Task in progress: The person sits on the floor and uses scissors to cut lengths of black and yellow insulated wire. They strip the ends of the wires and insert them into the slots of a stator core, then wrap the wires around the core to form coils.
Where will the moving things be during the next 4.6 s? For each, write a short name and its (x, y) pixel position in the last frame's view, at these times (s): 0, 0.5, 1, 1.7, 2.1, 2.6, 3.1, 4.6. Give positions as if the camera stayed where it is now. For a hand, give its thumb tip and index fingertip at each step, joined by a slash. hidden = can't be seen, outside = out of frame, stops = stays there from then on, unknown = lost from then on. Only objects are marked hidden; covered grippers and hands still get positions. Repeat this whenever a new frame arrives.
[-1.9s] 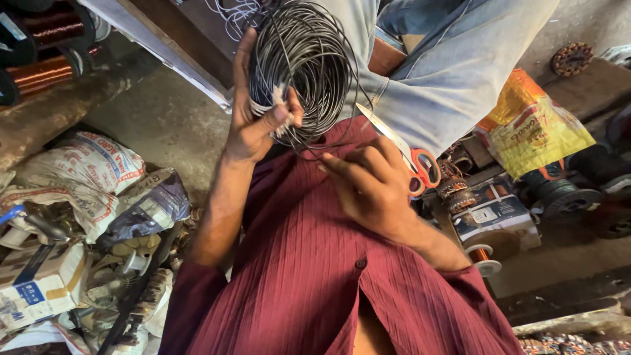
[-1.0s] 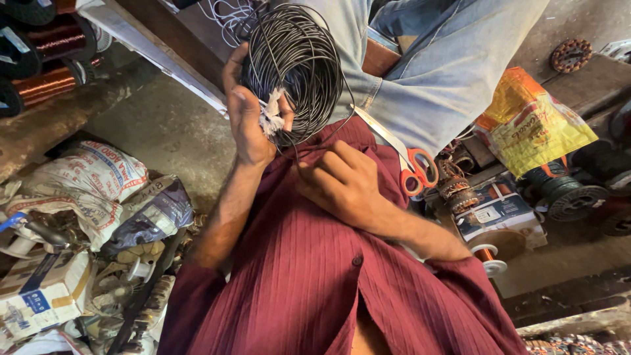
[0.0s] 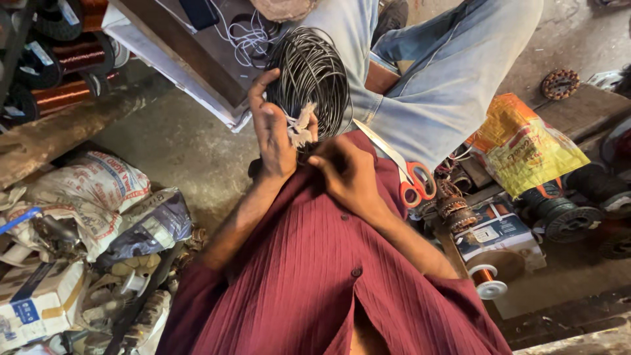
coil of black wire: (308, 84) (310, 88) (325, 113) (262, 69) (309, 52) (363, 19) (385, 24) (349, 55)
left hand: (266, 105)/(278, 73) (293, 107)/(296, 88) (280, 136)/(289, 116) (296, 139)/(250, 121) (376, 108)/(388, 62) (430, 63)/(461, 3) (440, 77)/(462, 59) (345, 136)/(360, 135)
right hand: (314, 157)/(324, 148) (341, 116)/(333, 100) unknown

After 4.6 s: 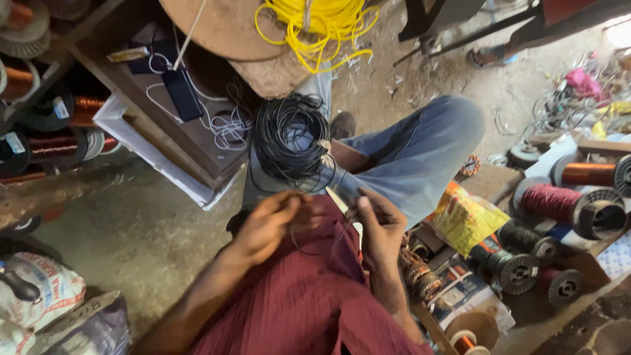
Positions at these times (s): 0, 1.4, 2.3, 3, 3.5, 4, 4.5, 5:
coil of black wire: (292, 138) (292, 138) (292, 138) (292, 138) (292, 138) (292, 138) (286, 124) (272, 113)
orange-handled scissors: (345, 209) (361, 241) (317, 196) (311, 203) (350, 242) (350, 223) (350, 200) (350, 200)
cut lengths of black wire: hidden hidden hidden hidden (232, 157) (315, 169) (379, 160) (363, 80)
left hand: (292, 197)/(305, 196) (279, 140)/(284, 149) (299, 160)/(304, 151) (290, 164)/(295, 163) (216, 113)/(218, 111) (306, 148)/(306, 146) (330, 165)/(316, 114) (318, 128)/(308, 93)
right hand: (361, 202)/(362, 190) (365, 262)/(372, 248) (321, 226)/(300, 217) (293, 227)/(304, 224) (373, 262)/(365, 235) (316, 179)/(317, 179) (384, 154)/(377, 168) (353, 90)/(349, 110)

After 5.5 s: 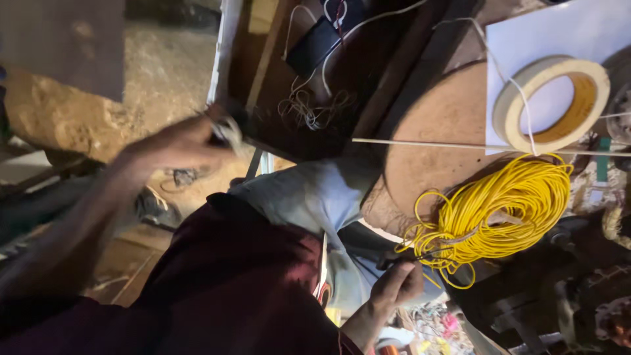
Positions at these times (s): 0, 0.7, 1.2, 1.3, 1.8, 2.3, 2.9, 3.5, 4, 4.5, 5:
coil of black wire: (232, 123) (247, 67) (247, 67) (247, 67) hidden hidden hidden hidden hidden hidden hidden
orange-handled scissors: (322, 281) (322, 281) (322, 281) (322, 281) (322, 281) (322, 281) (322, 281) (322, 281) (295, 325) (331, 319) (337, 311)
cut lengths of black wire: (409, 258) (366, 259) (330, 260) (339, 249) (296, 218) (314, 209) (308, 261) (335, 292) (340, 343) outside (316, 337)
left hand: (245, 159)/(246, 131) (285, 178)/(294, 170) (339, 253)/(351, 253) (345, 238)/(357, 233) (297, 185)/(306, 174) (212, 90)/(209, 90) (311, 258)/(323, 258) (337, 276)/(354, 266) (351, 325)/(358, 314) outside outside
right hand: (412, 267)/(393, 255) (354, 278)/(341, 270) (334, 272)/(309, 284) (336, 263)/(312, 269) (299, 223)/(298, 221) (314, 205)/(311, 202) (303, 277)/(287, 279) (292, 323)/(303, 314) (259, 309)/(279, 299) (287, 299)/(309, 285) (304, 297)/(317, 280)

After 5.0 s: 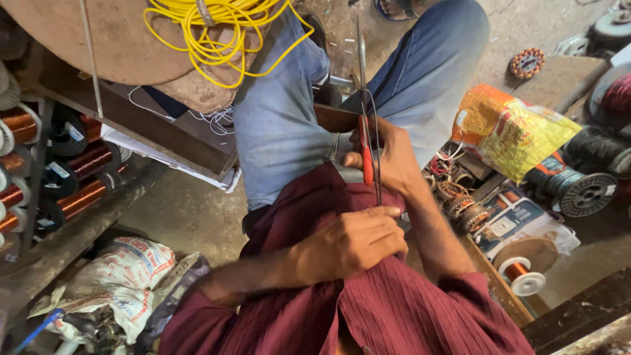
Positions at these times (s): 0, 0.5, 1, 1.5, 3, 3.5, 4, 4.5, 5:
orange-handled scissors: (365, 128) (370, 135) (368, 183) stops
coil of yellow wire: (217, 20) (217, 20) (217, 20) (217, 20) outside (234, 21) stops
cut lengths of black wire: (377, 168) (360, 195) (244, 127) (177, 88) (192, 9) (244, 78) (299, 150) (291, 144) (164, 177)
left hand: (394, 256)/(401, 249) (379, 262)/(410, 274) (236, 132)/(236, 118) (176, 86)/(169, 81) (187, 9)/(180, 0) (221, 134)/(211, 124) (297, 153)/(288, 130) (293, 155)/(279, 131) (63, 182)/(11, 191)
right hand: (341, 162)/(358, 136) (351, 156)/(369, 161) (363, 169)/(352, 160) (207, 42)/(186, 27) outside (422, 147)/(428, 139) (321, 152)/(322, 142) (311, 158)/(331, 122) (280, 168)/(275, 158)

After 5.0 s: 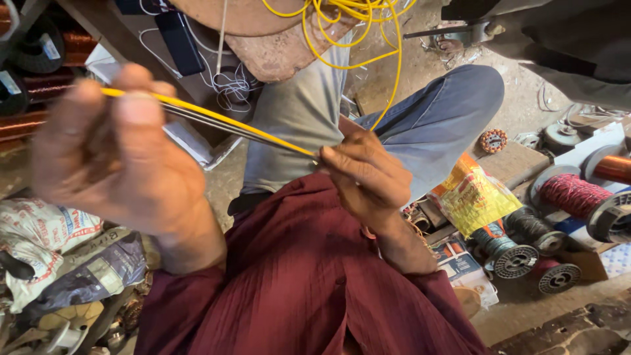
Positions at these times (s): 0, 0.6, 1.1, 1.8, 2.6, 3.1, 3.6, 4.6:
orange-handled scissors: (368, 233) (368, 233) (368, 233) (364, 202) (354, 158) (354, 156) (368, 164) (364, 180)
coil of yellow wire: (350, 12) (350, 12) (350, 12) (350, 12) (350, 12) (350, 12) (350, 12) outside
cut lengths of black wire: (232, 129) (236, 109) (336, 141) (349, 128) (343, 130) (348, 126) (322, 100) (455, 136)
cut length of yellow wire: hidden hidden hidden hidden hidden hidden (323, 109) (458, 133)
left hand: (137, 97)/(89, 85) (122, 83)/(91, 72) (330, 151)/(340, 128) (351, 130)/(355, 124) (340, 131)/(345, 125) (338, 130)/(345, 121) (314, 106)/(324, 102) outside
right hand: (324, 159)/(332, 147) (373, 137)/(360, 111) (355, 144)/(373, 130) (373, 226)/(379, 202) (326, 196)/(346, 149) (332, 208)/(339, 158) (346, 203)/(355, 192) (426, 152)/(413, 158)

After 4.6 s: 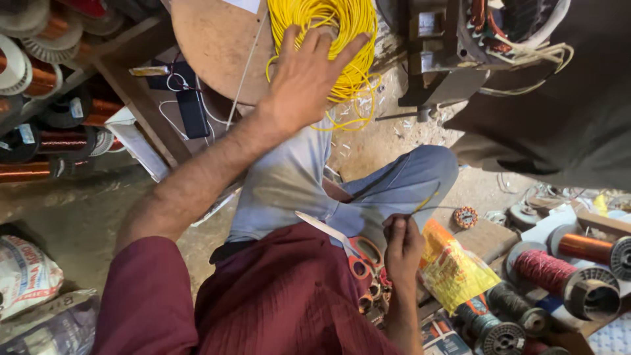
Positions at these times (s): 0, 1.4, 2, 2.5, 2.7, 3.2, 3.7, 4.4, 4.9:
orange-handled scissors: (345, 247) (345, 247) (345, 247) (345, 247) (345, 247) (346, 241) (344, 231) (207, 149) (231, 167)
coil of yellow wire: (323, 41) (136, 175) hidden hidden hidden hidden hidden hidden hidden
cut lengths of black wire: (419, 202) (336, 128) outside outside outside stops
cut length of yellow wire: (424, 202) (327, 139) (388, 15) outside outside stops
long cream insulation sleeve: (246, 64) (246, 64) (258, 2) (255, 70) (257, 83) (277, 64) (253, 60) (249, 64) (244, 32)
left hand: (322, 84)/(365, 30) (162, 176)/(135, 152) (213, 124)/(213, 114) (207, 210)/(209, 203) (203, 214)/(203, 206) (195, 160)/(190, 150) (189, 120)/(190, 108) (149, 122)/(157, 112) (146, 126)/(158, 113)
right hand: (398, 218)/(387, 223) (320, 167)/(310, 159) outside outside (357, 42)/(353, 35) (364, 262)/(367, 247) (363, 248)/(361, 230) (216, 203)/(221, 183) (237, 205)/(249, 198)

